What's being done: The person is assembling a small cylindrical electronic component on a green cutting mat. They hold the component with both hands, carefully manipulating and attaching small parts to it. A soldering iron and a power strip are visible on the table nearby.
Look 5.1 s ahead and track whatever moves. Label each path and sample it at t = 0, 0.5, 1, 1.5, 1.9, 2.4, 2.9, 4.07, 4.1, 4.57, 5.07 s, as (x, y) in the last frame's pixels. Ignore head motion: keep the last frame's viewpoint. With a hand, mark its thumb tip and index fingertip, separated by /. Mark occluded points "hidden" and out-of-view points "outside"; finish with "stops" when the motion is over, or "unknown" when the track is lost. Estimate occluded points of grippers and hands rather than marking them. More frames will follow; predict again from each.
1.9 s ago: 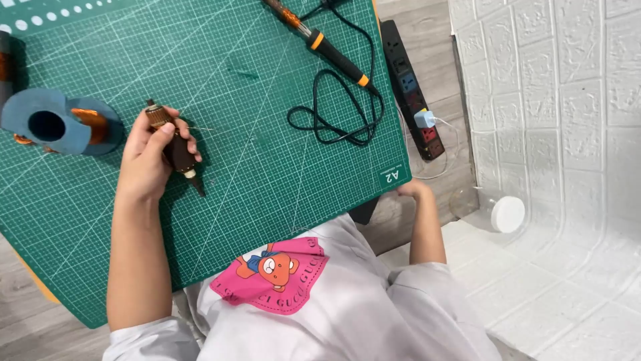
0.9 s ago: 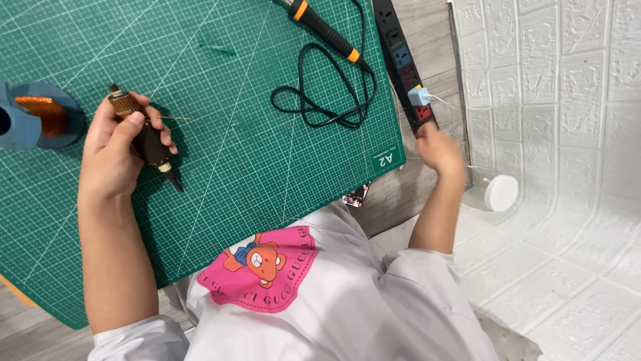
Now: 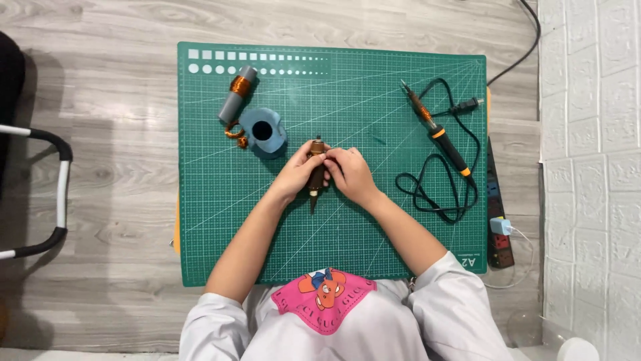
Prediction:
brown motor armature with copper windings: (317, 172) (328, 173) (336, 170) (338, 169) (340, 163) (346, 159) stops
blue spool of copper wire: (264, 133) (264, 133) (264, 133) (264, 133) (264, 133) (264, 133) (264, 133) (264, 133) (264, 133) (264, 133) (283, 95)
left hand: (323, 154)/(328, 147) (335, 155)/(341, 146) (351, 175)/(348, 139) (348, 173)/(342, 138) (348, 180)/(345, 137) (351, 169)/(343, 131) (336, 176)/(344, 132) (353, 174)/(348, 131) (354, 174)/(349, 131) (316, 168)/(305, 153) (318, 134)/(307, 113)
right hand: (323, 162)/(323, 158) (337, 159)/(335, 156) (347, 157)/(343, 154) (351, 151)/(347, 148) (354, 152)/(350, 145) (355, 144)/(353, 135) stops

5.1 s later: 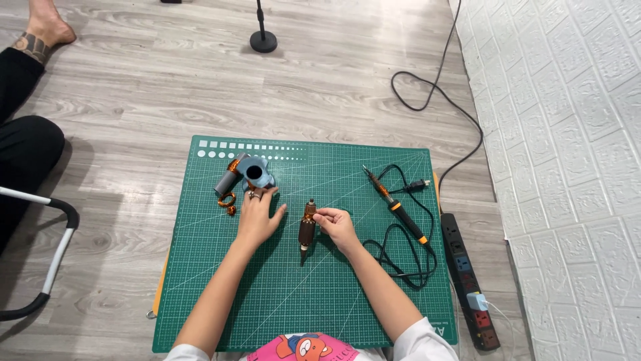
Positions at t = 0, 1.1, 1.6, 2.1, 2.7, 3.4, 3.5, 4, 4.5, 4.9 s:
left hand: (283, 207)/(275, 190) (226, 360)/outside unknown
right hand: (314, 213)/(312, 210) (315, 221)/(314, 218) (313, 221)/(314, 217) (313, 222)/(313, 217) (324, 222)/(324, 218) (328, 228)/(328, 223) (329, 229)/(328, 225) (327, 225)/(325, 222) (323, 225)/(322, 221) (320, 223)/(318, 220)

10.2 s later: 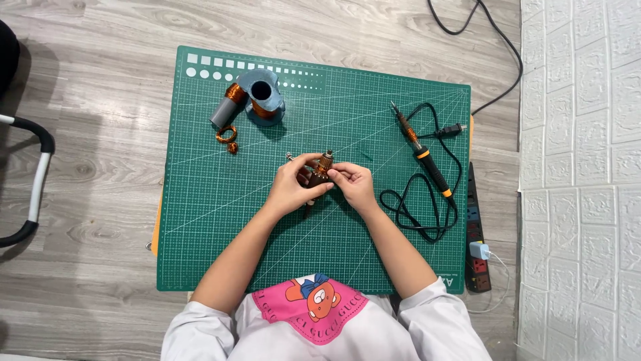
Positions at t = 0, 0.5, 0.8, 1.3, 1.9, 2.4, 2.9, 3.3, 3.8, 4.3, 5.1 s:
left hand: (330, 188)/(323, 155) (325, 185)/(324, 158) (330, 194)/(327, 158) (327, 186)/(324, 153) (323, 192)/(329, 159) (305, 159)/(299, 145) (310, 165)/(308, 150) (310, 167)/(308, 151) (311, 171)/(312, 153) (306, 167)/(308, 154) (312, 175)/(314, 160)

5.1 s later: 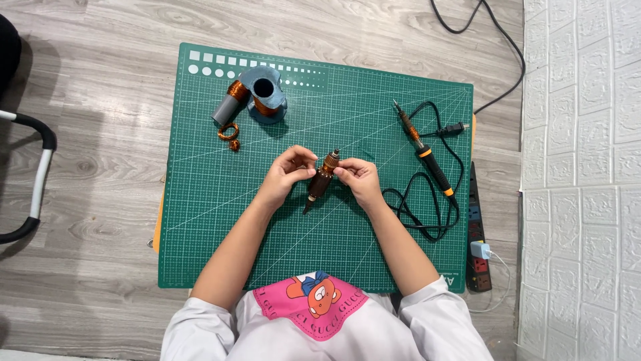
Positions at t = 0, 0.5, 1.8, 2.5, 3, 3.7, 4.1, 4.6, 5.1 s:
left hand: (314, 173)/(315, 157) (318, 175)/(317, 160) (313, 172)/(315, 158) (304, 167)/(313, 155) (312, 171)/(314, 155) (313, 169)/(313, 154) (329, 174)/(328, 153) (326, 171)/(330, 154) (324, 171)/(330, 153)

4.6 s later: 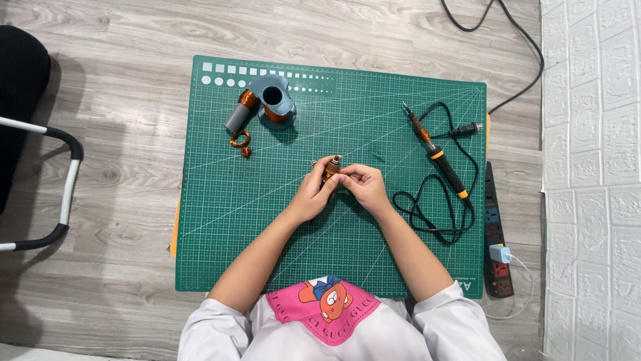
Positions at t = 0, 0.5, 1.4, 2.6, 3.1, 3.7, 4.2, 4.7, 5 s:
left hand: (335, 176)/(338, 159) (333, 176)/(339, 158) (331, 177)/(337, 159) (329, 172)/(340, 165) (331, 174)/(339, 165) (330, 174)/(338, 165) (330, 175)/(339, 165) (325, 170)/(336, 164) (322, 167)/(333, 164)
right hand: (337, 176)/(337, 172) (338, 175)/(336, 171) (337, 175)/(335, 172) (341, 171)/(338, 169) (340, 172)/(337, 169) (341, 172)/(337, 169) (340, 172)/(336, 169) (348, 168)/(340, 164) (368, 163)/(344, 176)

